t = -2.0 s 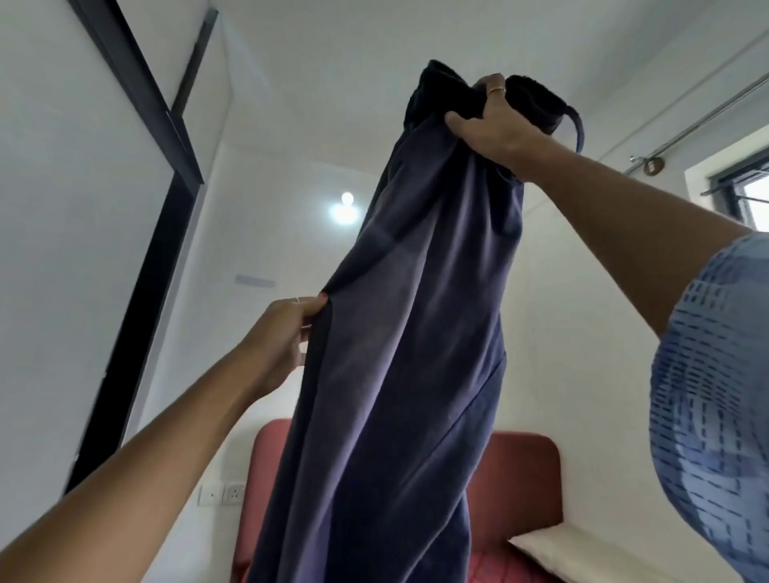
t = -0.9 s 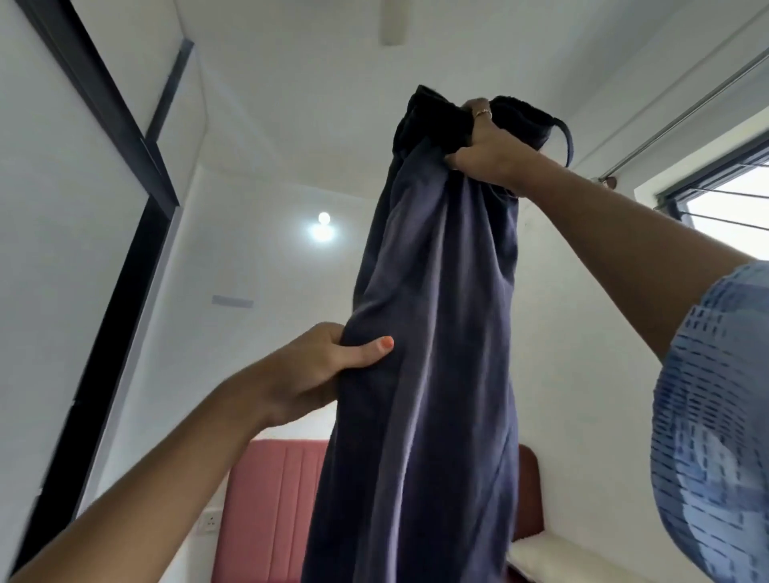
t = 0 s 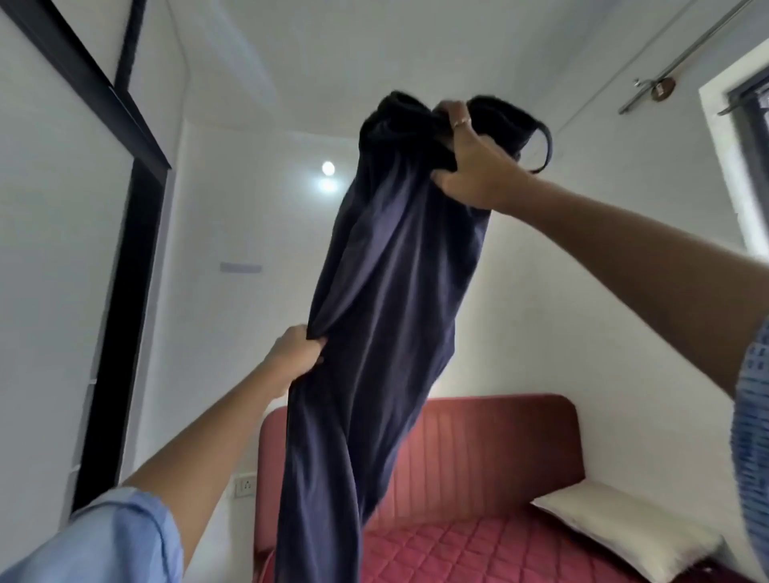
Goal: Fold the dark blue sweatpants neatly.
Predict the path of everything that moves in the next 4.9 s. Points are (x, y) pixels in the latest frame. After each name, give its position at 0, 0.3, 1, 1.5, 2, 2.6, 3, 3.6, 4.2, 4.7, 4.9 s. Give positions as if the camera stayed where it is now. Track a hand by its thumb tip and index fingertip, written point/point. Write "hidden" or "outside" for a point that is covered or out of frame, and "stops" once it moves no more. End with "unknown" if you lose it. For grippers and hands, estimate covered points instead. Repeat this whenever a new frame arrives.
dark blue sweatpants: (384, 313) (386, 296) outside outside outside outside outside outside outside hidden hidden
left hand: (322, 341)/(324, 338) (339, 385)/(334, 367) unknown
right hand: (440, 169)/(441, 112) (423, 163)/(421, 91) unknown

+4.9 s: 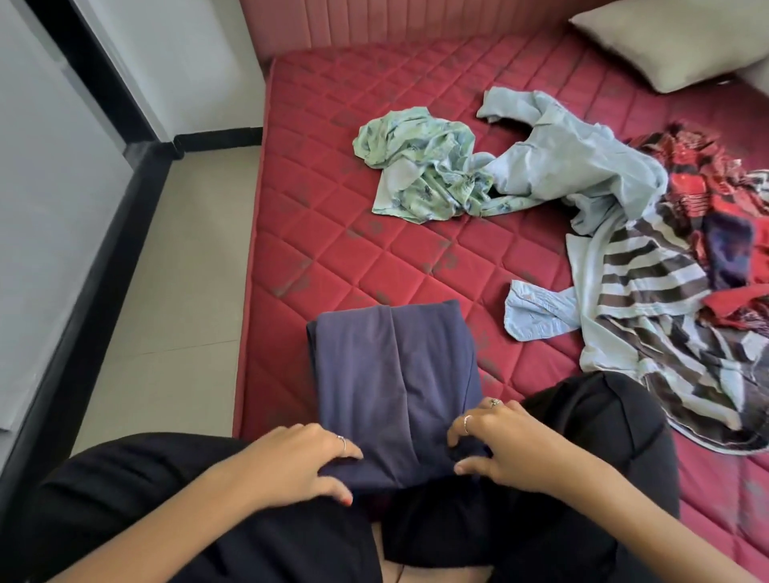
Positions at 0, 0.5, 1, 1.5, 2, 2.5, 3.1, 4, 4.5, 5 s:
dark blue sweatpants: (396, 391) (399, 400) (399, 406) (400, 405) (397, 401) (390, 394) (395, 398) (398, 380) (418, 338) outside
left hand: (358, 495)/(367, 448) (341, 307)/(332, 309) (320, 318)/(316, 317) (309, 304)/(303, 311) (305, 317)/(291, 340) (333, 463)/(321, 480) (304, 474)/(281, 484) (385, 417)/(362, 430) (374, 308)/(399, 307) outside
right hand: (448, 466)/(444, 441) (445, 310)/(453, 302) (444, 307)/(458, 325) (457, 306)/(462, 324) (455, 321)/(475, 344) (454, 441)/(483, 453) (498, 441)/(508, 441) (395, 517)/(398, 441) (437, 391)/(450, 344) outside

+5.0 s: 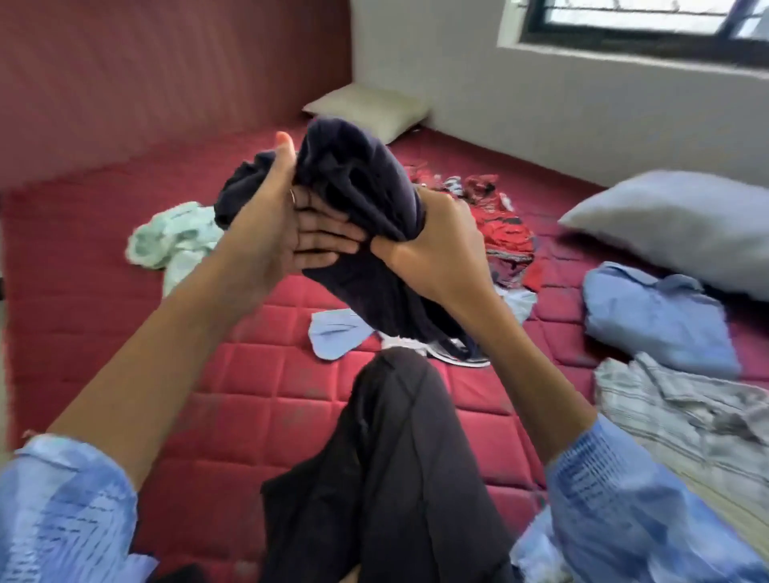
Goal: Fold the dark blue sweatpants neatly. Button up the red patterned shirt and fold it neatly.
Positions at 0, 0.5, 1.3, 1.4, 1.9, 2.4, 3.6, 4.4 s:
dark blue sweatpants: (361, 216) (543, 275) (528, 402) (536, 400) (502, 394) hidden hidden hidden
red patterned polo shirt: (495, 228) (495, 228) (495, 228) (495, 228) (495, 228) (456, 157) (293, 47) outside
brown and white striped shirt: (451, 352) (451, 352) (451, 352) (451, 352) (428, 252) (419, 259) (388, 265) (388, 265)
left hand: (283, 137)/(348, 216) (483, 277)/(495, 322) (444, 330)/(450, 353) (446, 327)/(452, 350) (414, 287)/(411, 299) (404, 287)/(407, 294) outside outside
right hand: (373, 237)/(399, 224) (582, 273)/(599, 268) (468, 470)/(488, 419) (462, 456)/(487, 417) (439, 287)/(456, 297) (448, 261)/(456, 265) outside outside

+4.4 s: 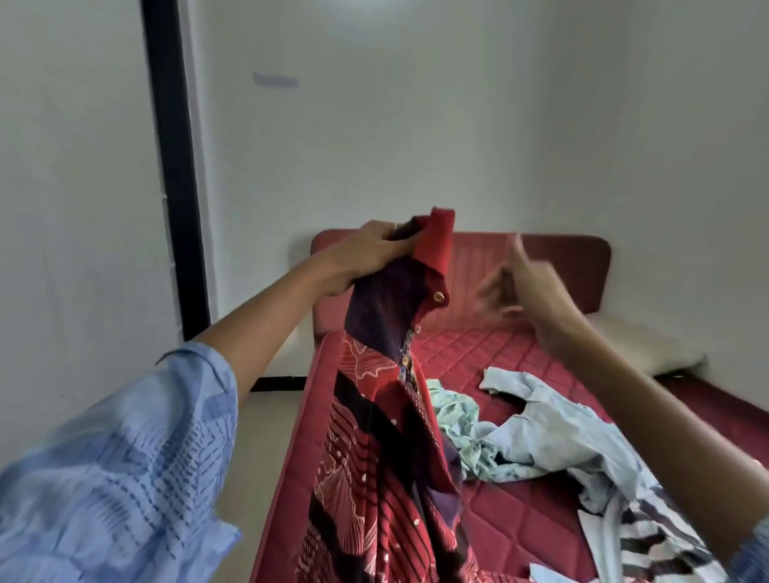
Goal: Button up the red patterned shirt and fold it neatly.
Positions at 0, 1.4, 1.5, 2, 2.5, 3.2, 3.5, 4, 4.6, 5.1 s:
red patterned polo shirt: (384, 433) (432, 277) (421, 275) (431, 176) (429, 426) outside outside outside outside outside
left hand: (430, 238)/(432, 252) (332, 67)/(324, 101) (321, 55)/(313, 92) outside (284, 213)/(303, 230) (374, 466)/(369, 475) (354, 496)/(348, 482) (390, 568)/(404, 553) (405, 558)/(421, 549) (416, 568)/(422, 559)
right hand: (498, 238)/(476, 293) (527, 76)/(512, 95) (536, 59)/(526, 77) outside (554, 180)/(547, 186) (472, 485)/(471, 490) (465, 495)/(458, 484) (447, 572)/(452, 557) (418, 553)/(429, 550) (423, 556)/(426, 554)

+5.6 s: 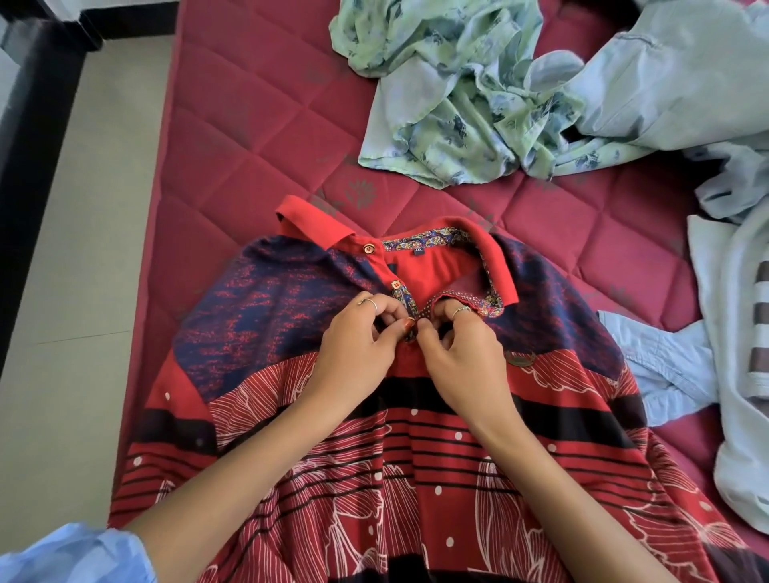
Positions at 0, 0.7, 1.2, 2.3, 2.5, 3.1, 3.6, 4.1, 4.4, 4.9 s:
red patterned polo shirt: (406, 433) (402, 437) (404, 439) (405, 440) (404, 441) (403, 440) (403, 439) (403, 438) (407, 421) (398, 411)
left hand: (407, 322)/(410, 320) (404, 315)/(409, 318) (402, 319)/(411, 317) (397, 316)/(403, 317) (398, 310)/(403, 308) (417, 326)/(428, 321) (397, 311)/(404, 295) (400, 320)/(404, 313) (381, 279)/(387, 278) (392, 279)/(404, 269)
right hand: (420, 319)/(427, 329) (419, 319)/(420, 330) (430, 314)/(411, 314) (409, 323)/(409, 323) (415, 316)/(412, 322) (438, 295)/(432, 319) (434, 310)/(437, 312) (438, 306)/(444, 309) (450, 277)/(458, 280) (404, 278)/(403, 284)

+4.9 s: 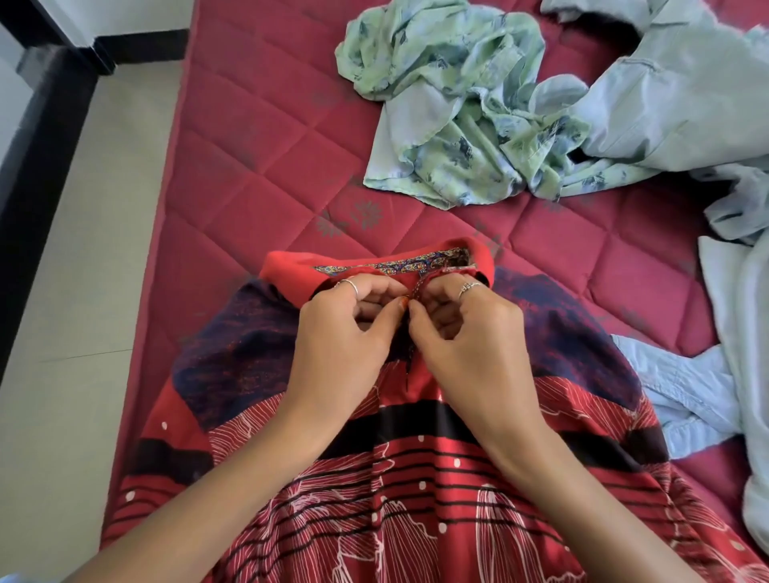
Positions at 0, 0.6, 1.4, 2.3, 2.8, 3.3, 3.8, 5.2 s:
red patterned polo shirt: (406, 445) (402, 444) (397, 449) (399, 449) (400, 446) (400, 445) (417, 417) (422, 419)
left hand: (399, 304)/(412, 293) (398, 308)/(412, 296) (403, 311)/(411, 311) (397, 319)/(383, 319) (415, 336)/(406, 324) (370, 309)/(372, 300) (401, 258)/(407, 241) (411, 267)/(426, 261)
right hand: (412, 303)/(411, 309) (429, 308)/(410, 312) (404, 324)/(407, 329) (417, 319)/(420, 320) (437, 296)/(430, 309) (441, 309)/(442, 312) (432, 258)/(444, 268) (426, 270)/(425, 268)

